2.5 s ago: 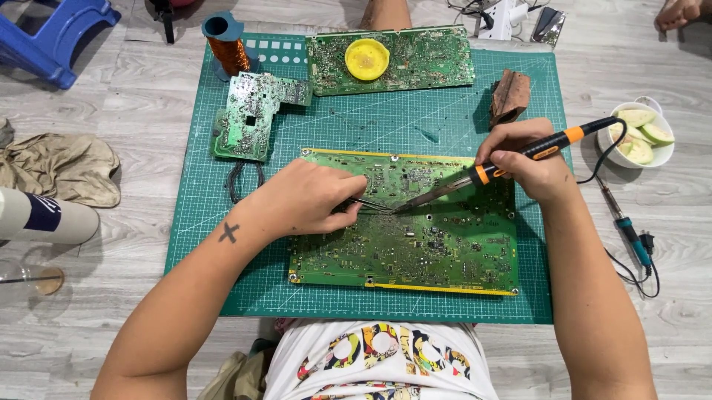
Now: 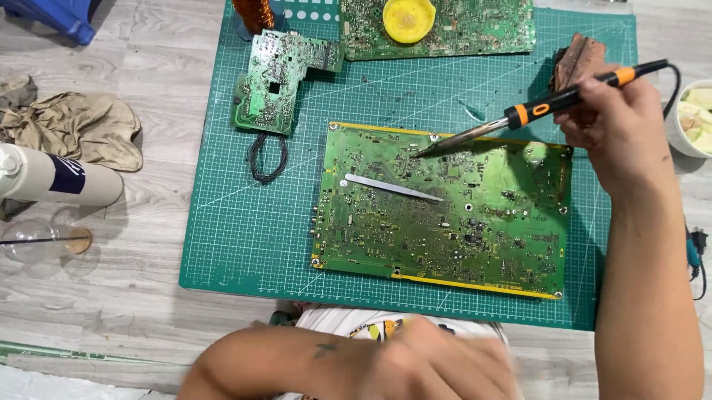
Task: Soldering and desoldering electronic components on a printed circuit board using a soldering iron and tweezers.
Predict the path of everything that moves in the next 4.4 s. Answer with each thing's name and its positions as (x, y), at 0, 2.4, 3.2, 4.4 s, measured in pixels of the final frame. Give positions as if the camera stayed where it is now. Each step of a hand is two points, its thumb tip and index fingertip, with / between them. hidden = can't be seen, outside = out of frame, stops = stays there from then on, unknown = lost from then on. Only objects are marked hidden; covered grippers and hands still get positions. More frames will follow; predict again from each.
orange and black soldering iron: (538, 110) (510, 136) (510, 136) (588, 88)
silver metal tweezers: (392, 188) (392, 188) (392, 188) (400, 145)
right hand: (590, 87)/(584, 86) (523, 342)/(539, 337) (604, 171)/(622, 110) (634, 51)/outside

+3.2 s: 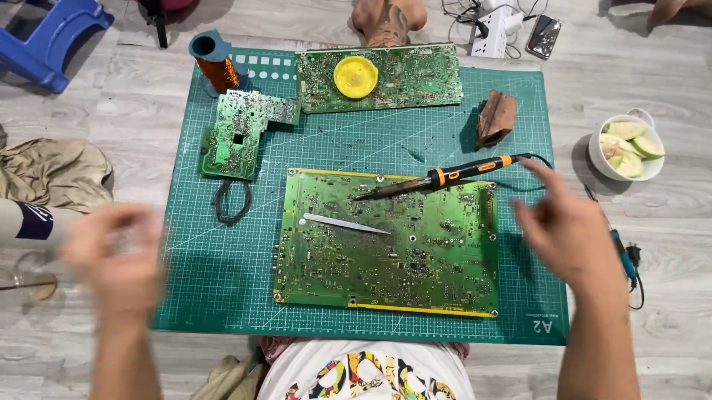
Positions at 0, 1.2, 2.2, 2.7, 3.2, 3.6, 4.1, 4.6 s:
orange and black soldering iron: (452, 174) (505, 140) (475, 171) (485, 165) stops
silver metal tweezers: (345, 224) (352, 191) (336, 178) (342, 183) (348, 184) stops
left hand: (148, 223)/(148, 213) (343, 196)/(342, 189) (328, 180)/(327, 177) (333, 184)/(332, 183) (338, 186)/(341, 184) stops
right hand: (518, 209)/(526, 160) (518, 123)/(569, 112) (488, 153)/(472, 154) (497, 149)/(481, 157) stops

